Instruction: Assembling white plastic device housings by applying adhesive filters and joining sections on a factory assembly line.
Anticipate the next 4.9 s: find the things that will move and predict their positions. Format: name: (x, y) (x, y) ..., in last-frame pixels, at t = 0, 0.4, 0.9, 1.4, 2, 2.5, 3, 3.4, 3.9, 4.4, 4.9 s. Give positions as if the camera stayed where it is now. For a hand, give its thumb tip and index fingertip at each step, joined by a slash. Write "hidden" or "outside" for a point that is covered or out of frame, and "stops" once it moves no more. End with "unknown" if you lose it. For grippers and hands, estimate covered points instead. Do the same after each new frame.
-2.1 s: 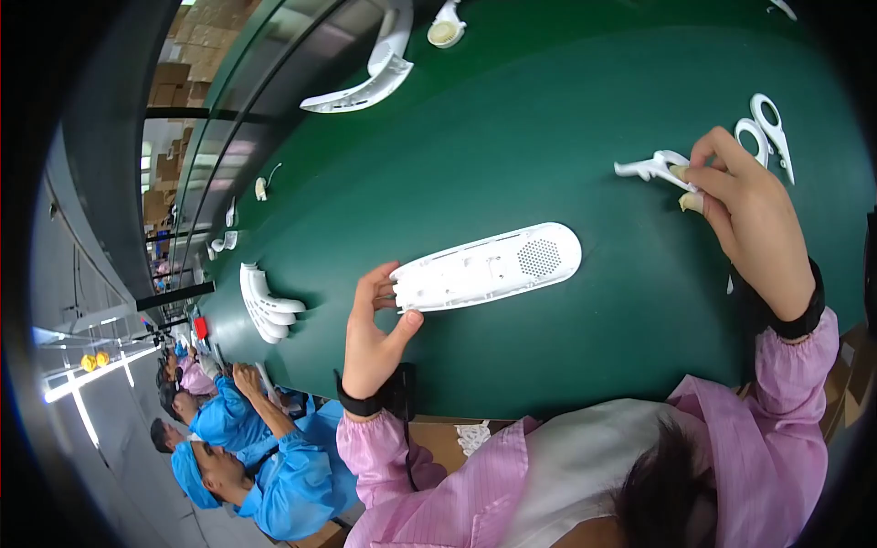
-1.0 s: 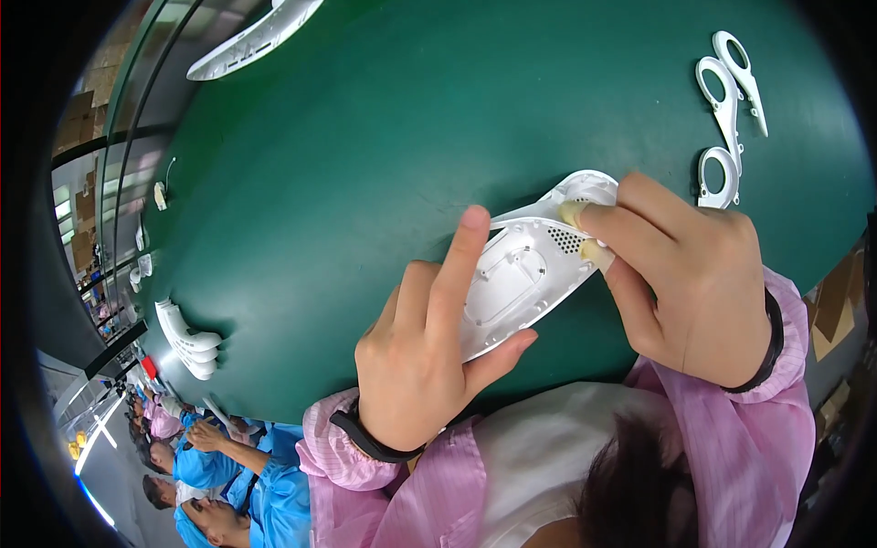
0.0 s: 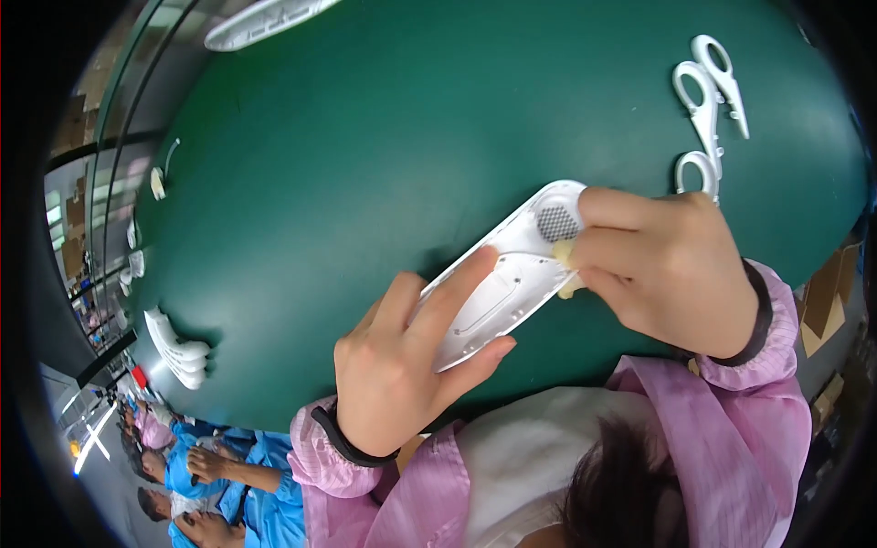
white curved housing shell: (496, 277) (157, 125) (130, 151) stops
white curved housing shell: (270, 21) (270, 21) outside (334, 293) (372, 335) (349, 319) (335, 324) (327, 326) (322, 334) (128, 103) (146, 120)
white plastic ring insert: (696, 181) (696, 181) (654, 237) (522, 253) (365, 307) (332, 307) (304, 306) (299, 309) (298, 330) hidden hidden
left hand: (498, 344)/(469, 260) (165, 176)/(127, 145) (329, 15)/outside (373, 317)/(363, 311) (360, 353)/(344, 308) (388, 368)/(302, 288) (368, 367)/(317, 300) (349, 368)/(314, 312) (340, 373)/(304, 326) (137, 165)/(85, 139) (241, 340)/(228, 317)
right hand: (594, 269)/(585, 259) (722, 188)/(689, 145) (669, 234)/(658, 203) (580, 229)/(563, 197) (444, 294)/(428, 281) (407, 300)/(393, 294) (354, 342)/(362, 313) (367, 332)/(361, 316) (369, 340)/(380, 340) outside unknown

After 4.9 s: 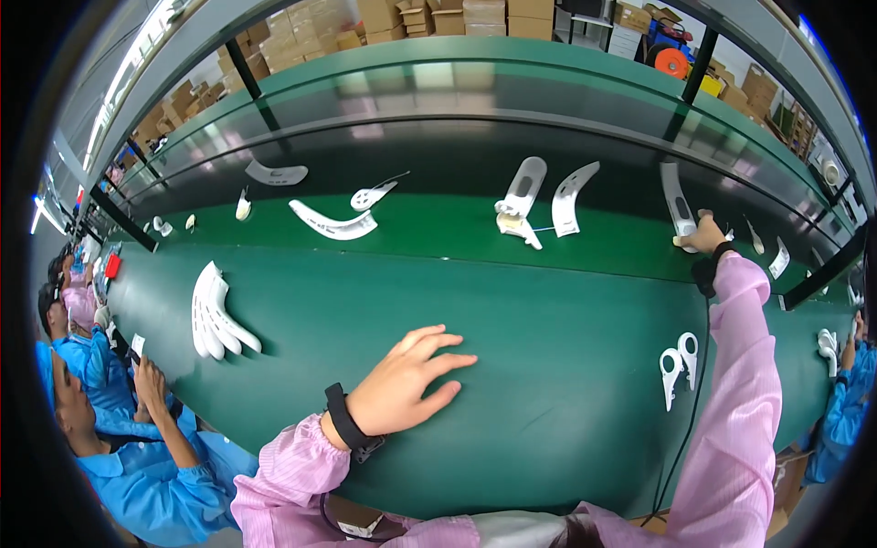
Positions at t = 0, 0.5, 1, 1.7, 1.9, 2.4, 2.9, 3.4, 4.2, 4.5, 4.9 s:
white curved housing shell: (677, 203) (614, 257) (505, 423) (470, 424) (463, 425) (432, 420) (416, 419) (401, 420) (385, 363) (453, 193) (492, 214)
white curved housing shell: (333, 225) (333, 225) (333, 225) (333, 225) (333, 225) (333, 225) (333, 225) (333, 225) (333, 225) (333, 225) (364, 220)
white plastic ring insert: (670, 374) (670, 374) (670, 374) (584, 348) (580, 349) (457, 408) (446, 404) (429, 398) hidden hidden hidden
left hand: (454, 389)/(472, 363) (487, 420)/(484, 332) (462, 462)/(491, 396) unknown
right hand: (677, 240)/(700, 211) (690, 299)/(687, 274) (666, 377)/(650, 352) (598, 378)/(598, 360) (580, 370)/(588, 354) (475, 425)/(467, 405) (453, 420)/(445, 406) (408, 412)/(417, 405) (471, 377)/(479, 339) (527, 354)/(555, 321) (509, 388)/(538, 341)

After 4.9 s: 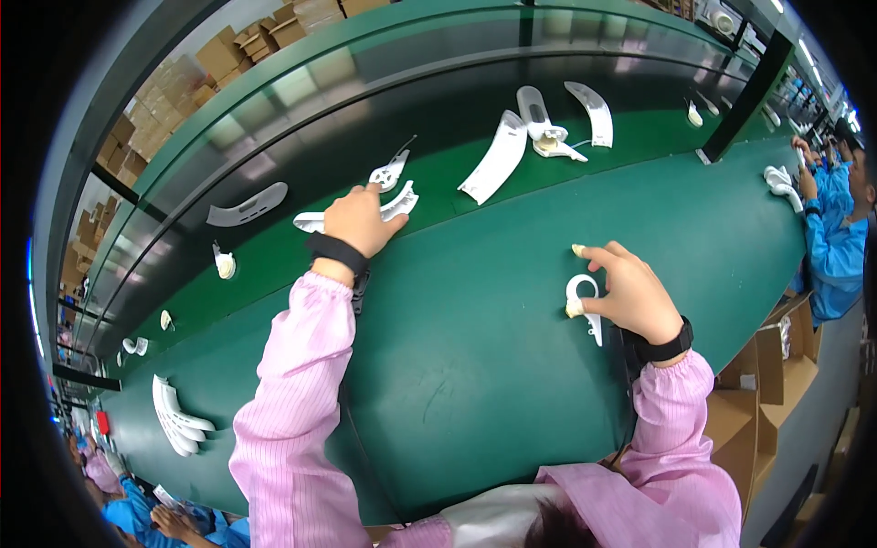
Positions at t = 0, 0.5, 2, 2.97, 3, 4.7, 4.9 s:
white curved housing shell: (359, 216) (345, 276) (371, 395) (332, 417) (333, 416) (218, 280) (229, 286)
white curved housing shell: (249, 208) (249, 208) (249, 208) (249, 208) (249, 208) (249, 208) (309, 184)
white plastic ring insert: (585, 304) (585, 304) (556, 319) (403, 359) (399, 361) hidden hidden
left hand: (399, 216)/(378, 190) (338, 303)/(349, 299) (352, 441)/(339, 382) (332, 455)/(311, 401) (332, 456)/(311, 400) (229, 309)/(219, 283) (251, 341)/(236, 306)
right hand: (578, 305)/(580, 253) (563, 138)/(564, 119) (553, 331)/(509, 317) (380, 391)/(360, 381) (376, 390)/(356, 380) (321, 204)/(312, 161) (353, 184)/(358, 152)

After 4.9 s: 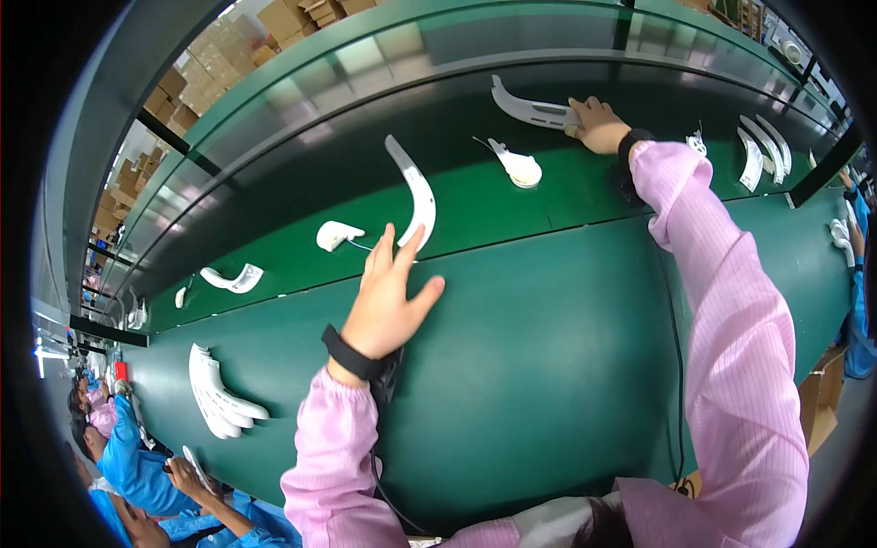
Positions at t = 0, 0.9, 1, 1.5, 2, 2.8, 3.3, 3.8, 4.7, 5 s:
white curved housing shell: (534, 111) (618, 419) (618, 419) (618, 419) (618, 419) (618, 419) (618, 419) (610, 396) (430, 416) (414, 417)
bunch of white ring inserts: hidden hidden hidden hidden hidden hidden (675, 523) outside (661, 354) (617, 351)
left hand: (435, 284)/(418, 228) (624, 492)/(687, 451) (629, 465)/(687, 430) (627, 439)/(703, 397) (597, 440)/(676, 372) (629, 437)/(700, 381) (628, 453)/(685, 414) (537, 412)/(575, 372) (361, 425)/(371, 422) (348, 424)/(354, 422)
right hand: (568, 131)/(570, 103) (776, 508)/(770, 501) (739, 528)/(729, 526) (581, 491)/(568, 501) (573, 473)/(558, 498) (651, 493)/(646, 510) outside (716, 547)/(719, 543) (694, 348)/(685, 327) (634, 366)/(661, 318)

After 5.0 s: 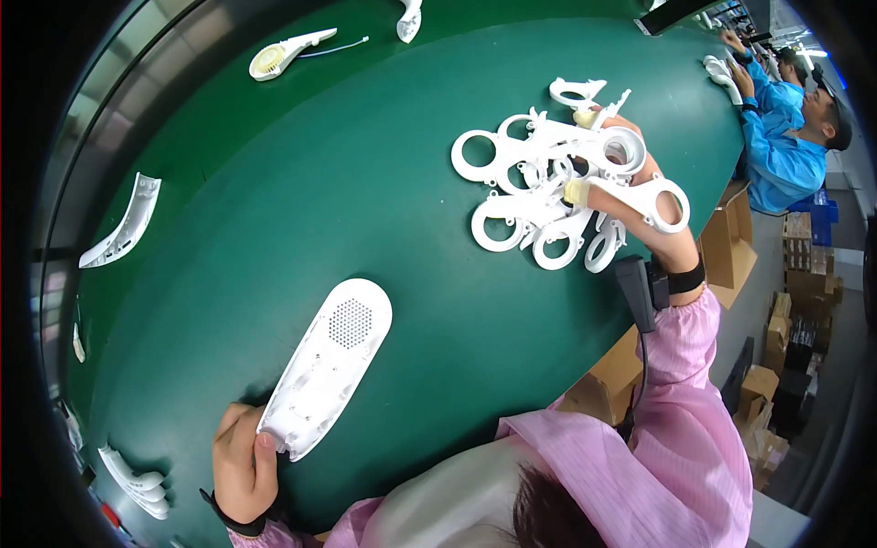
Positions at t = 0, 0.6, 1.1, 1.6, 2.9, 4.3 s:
white curved housing shell: (326, 367) (295, 380) (281, 391) (296, 419) (276, 423) (61, 250)
white curved housing shell: (127, 226) (127, 226) (127, 226) (127, 226) hidden (198, 110)
bunch of white ring inserts: (555, 178) (515, 189) stops
white plastic ring insert: hidden hidden (524, 275) (352, 393) (296, 375) hidden
left hand: (266, 432)/(271, 420) (243, 436)/(244, 419) (284, 469)/(208, 398) (318, 470)/(253, 409) (298, 459)/(266, 402) (159, 127)/(168, 119)
right hand: (576, 193)/(592, 126) (604, 234)/(606, 181) (559, 272)/(545, 241) (398, 394)/(385, 394) (342, 395)/(329, 386) (381, 333)/(323, 276)

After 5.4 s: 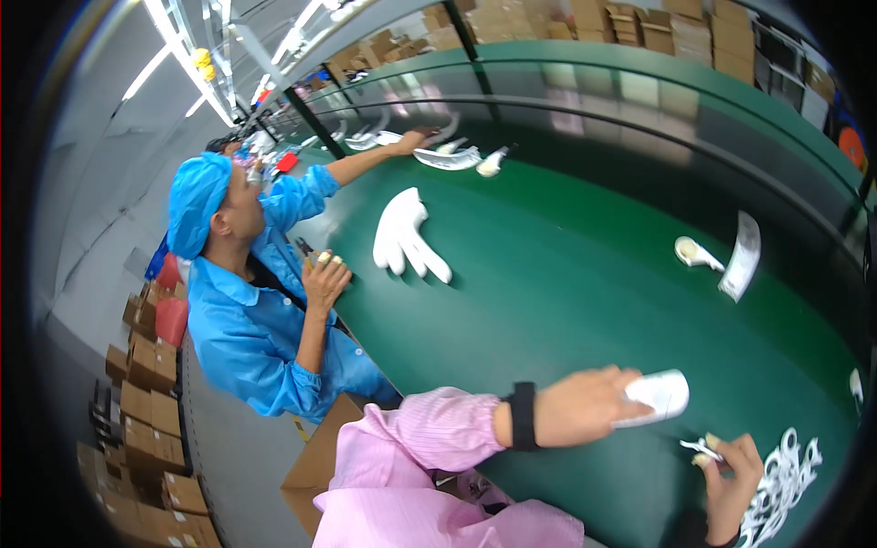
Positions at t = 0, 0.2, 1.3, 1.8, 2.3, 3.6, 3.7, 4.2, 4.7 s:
white curved housing shell: (639, 401) (654, 431) (636, 403) (632, 405) (627, 402) (619, 406) stops
white plastic ring insert: (703, 448) (713, 436) (659, 404) (660, 397) (653, 386) (651, 392) (648, 390) (646, 382) (651, 396)
left hand: (606, 423)/(653, 395) (629, 452)/(671, 398) (622, 427)/(636, 383) (608, 424)/(628, 378) (600, 424)/(642, 382) (598, 432)/(631, 339) (596, 435)/(632, 347) (598, 424)/(633, 369) (589, 415)/(626, 380)
right hand: (707, 461)/(714, 442) (721, 445)/(727, 435) (662, 424)/(668, 416) (662, 418)/(670, 412) (633, 415)/(654, 405) (658, 418)/(669, 399) (651, 417)/(662, 399) (649, 412)/(659, 399) (653, 428)/(660, 413)

